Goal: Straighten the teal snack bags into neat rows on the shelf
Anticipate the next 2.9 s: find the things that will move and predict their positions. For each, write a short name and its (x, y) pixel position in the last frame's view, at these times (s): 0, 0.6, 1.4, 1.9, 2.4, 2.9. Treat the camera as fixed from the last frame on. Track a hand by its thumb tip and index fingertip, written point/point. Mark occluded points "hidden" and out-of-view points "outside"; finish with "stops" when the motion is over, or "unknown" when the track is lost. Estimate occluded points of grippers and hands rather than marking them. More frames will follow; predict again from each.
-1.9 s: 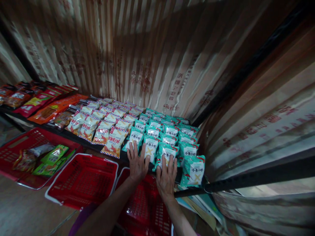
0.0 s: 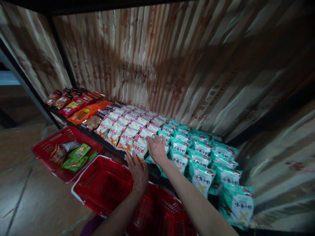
left hand: (142, 161)/(133, 151) (145, 159)/(139, 148) (149, 159)/(143, 148) (151, 159)/(145, 148) (155, 159)/(146, 147) (154, 159)/(146, 148)
right hand: (149, 142)/(146, 138) (150, 139)/(147, 138) (145, 136)/(144, 133) (146, 137)/(145, 133) (146, 137)/(145, 133) (145, 140)/(145, 133)

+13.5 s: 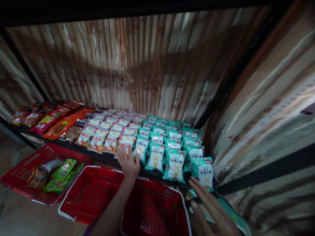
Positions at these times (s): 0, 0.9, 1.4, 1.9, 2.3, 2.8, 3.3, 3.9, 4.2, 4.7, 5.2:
teal snack bag: (203, 174) (199, 169) (198, 168) (196, 167) (195, 166) (194, 166) (194, 171) (194, 171) (194, 171) (194, 169) (193, 169)
left hand: (136, 155)/(130, 146) (182, 203)/(185, 184) (192, 198)/(199, 181) unknown

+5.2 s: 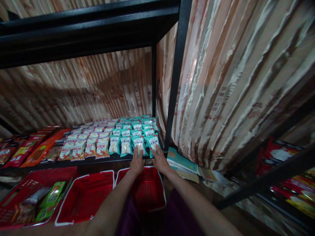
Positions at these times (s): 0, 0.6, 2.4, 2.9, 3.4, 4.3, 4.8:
left hand: (140, 162)/(142, 150) (140, 163)/(142, 150) (141, 162)/(142, 151) (141, 163)/(142, 152) (132, 163)/(133, 152) (139, 154)/(135, 145) (143, 152)/(141, 142)

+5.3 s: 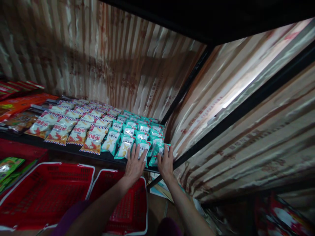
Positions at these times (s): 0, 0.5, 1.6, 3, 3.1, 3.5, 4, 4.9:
left hand: (145, 162)/(147, 150) (150, 169)/(154, 158) (152, 167)/(155, 156) (155, 167)/(155, 157) stops
right hand: (159, 153)/(164, 145) (155, 157)/(164, 149) (158, 161)/(162, 152) stops

